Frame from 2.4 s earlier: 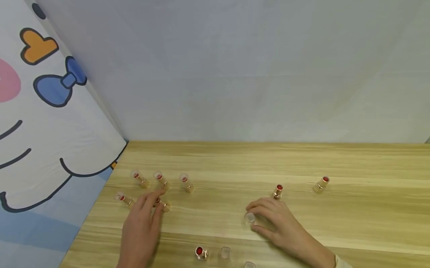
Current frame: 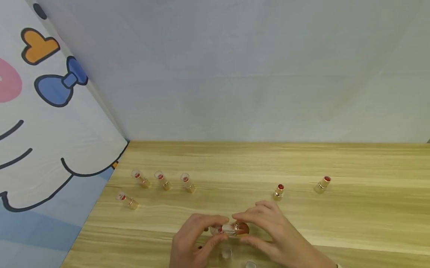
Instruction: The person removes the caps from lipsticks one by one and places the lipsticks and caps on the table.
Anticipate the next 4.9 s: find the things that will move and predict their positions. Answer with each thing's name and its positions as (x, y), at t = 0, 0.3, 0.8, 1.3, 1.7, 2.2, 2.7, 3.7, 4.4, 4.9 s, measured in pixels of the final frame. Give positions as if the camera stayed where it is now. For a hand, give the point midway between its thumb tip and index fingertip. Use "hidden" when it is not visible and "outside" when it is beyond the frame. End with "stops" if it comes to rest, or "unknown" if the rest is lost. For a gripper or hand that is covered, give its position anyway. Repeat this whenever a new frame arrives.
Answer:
gold lipstick with red tip: (235, 229) (237, 229) (237, 230) (239, 229) (240, 228) (242, 227) (246, 222) (283, 207) stops
clear plastic lipstick cap: (222, 229) (224, 230) (223, 231) (218, 228) (215, 226) (215, 226) (214, 225) (213, 224) stops
left hand: (223, 221) (224, 223) (224, 223) (220, 222) (217, 219) (215, 218) (215, 217) (211, 215) stops
right hand: (233, 224) (232, 225) (234, 227) (236, 226) (236, 224) (236, 224) (239, 219) (272, 204) (276, 205) (275, 206)

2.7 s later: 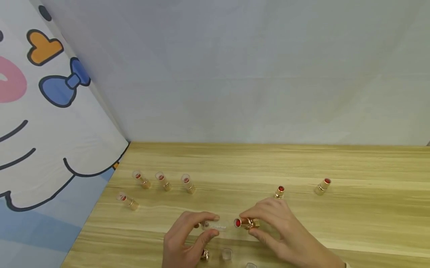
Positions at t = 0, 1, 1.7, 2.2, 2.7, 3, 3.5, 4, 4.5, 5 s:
gold lipstick with red tip: (247, 223) (283, 209) stops
clear plastic lipstick cap: (215, 226) (214, 224) (212, 223) (211, 223) (207, 223) (200, 222) (183, 226) (178, 233) (186, 240) (189, 240)
left hand: (215, 217) (211, 215) (210, 215) (209, 215) (207, 216) (199, 216) (183, 218) (186, 224) (195, 232) (195, 232)
right hand: (240, 220) (272, 205) (276, 207) stops

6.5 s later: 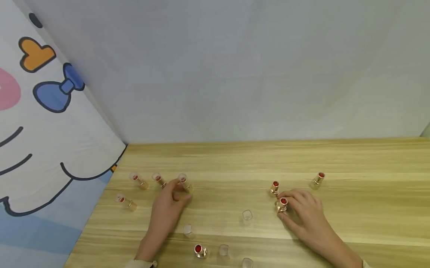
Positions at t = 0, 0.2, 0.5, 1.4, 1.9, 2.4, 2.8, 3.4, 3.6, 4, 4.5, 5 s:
gold lipstick with red tip: (186, 185) (186, 184) (186, 184) (206, 192) (254, 213) (256, 217) (243, 206) (243, 203) (242, 203) (242, 202) (242, 203) (238, 201)
clear plastic lipstick cap: (183, 179) (183, 180) (184, 181) (210, 189) (262, 213) (271, 218) (283, 208) (306, 188) (310, 183) (306, 193) stops
left hand: (186, 184) (188, 184) (189, 187) (208, 189) (248, 208) (251, 213) (239, 205) (238, 201) (237, 200) (236, 200) stops
right hand: (271, 205) (272, 205) (271, 204) (283, 194) (261, 211) (259, 217) (271, 206) (291, 187) (295, 182) (293, 192) (289, 194) (289, 198)

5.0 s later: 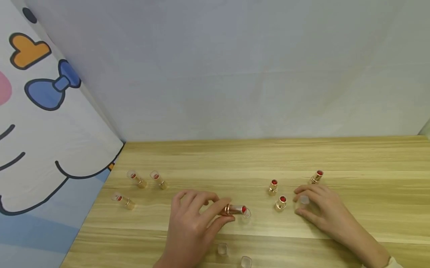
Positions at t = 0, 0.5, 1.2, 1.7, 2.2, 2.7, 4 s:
gold lipstick with red tip: (232, 209) (200, 206) (176, 215) (171, 232) (173, 239) stops
left hand: (229, 205) (203, 201) (181, 210) (175, 228) (179, 233) stops
right hand: (287, 203) (287, 203) (286, 199) (289, 198) (295, 190) (230, 166) (154, 177)

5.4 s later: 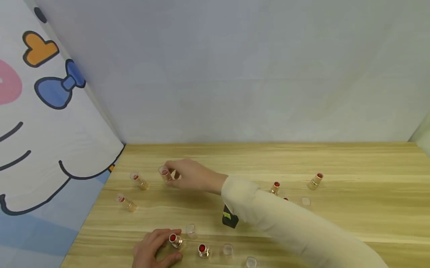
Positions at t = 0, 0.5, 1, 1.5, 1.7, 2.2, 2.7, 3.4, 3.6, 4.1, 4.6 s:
gold lipstick with red tip: (167, 176) (197, 186) (223, 220) (227, 236) (228, 243) (236, 245) (234, 244) (241, 238) stops
clear plastic lipstick cap: (164, 172) (195, 184) (223, 217) (220, 236) (220, 243) (225, 248) (222, 249) (210, 240) (198, 235) (164, 226) (160, 233)
left hand: (182, 236) (177, 234) (170, 223) (207, 229) (221, 236) (228, 243) (226, 242) (209, 233) (199, 229) (170, 218) (171, 223)
right hand: (167, 178) (191, 189) (216, 220) (219, 233) (219, 238) (229, 239) (229, 238) (234, 233) (235, 232) stops

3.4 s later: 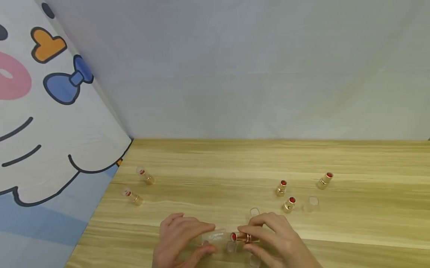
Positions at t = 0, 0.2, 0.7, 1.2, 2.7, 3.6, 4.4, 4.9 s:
gold lipstick with red tip: (245, 237) (245, 236) (245, 235) (245, 236) (278, 236) (284, 234) (283, 237) (283, 238)
clear plastic lipstick cap: (214, 237) (202, 232) (168, 222) (165, 227) (166, 231) stops
left hand: (212, 231) (202, 227) (174, 215) (176, 218) (140, 215) (136, 194) (143, 196) (147, 196)
right hand: (238, 232) (239, 231) (241, 229) (240, 229) (266, 229) (273, 231) (270, 233) (274, 227)

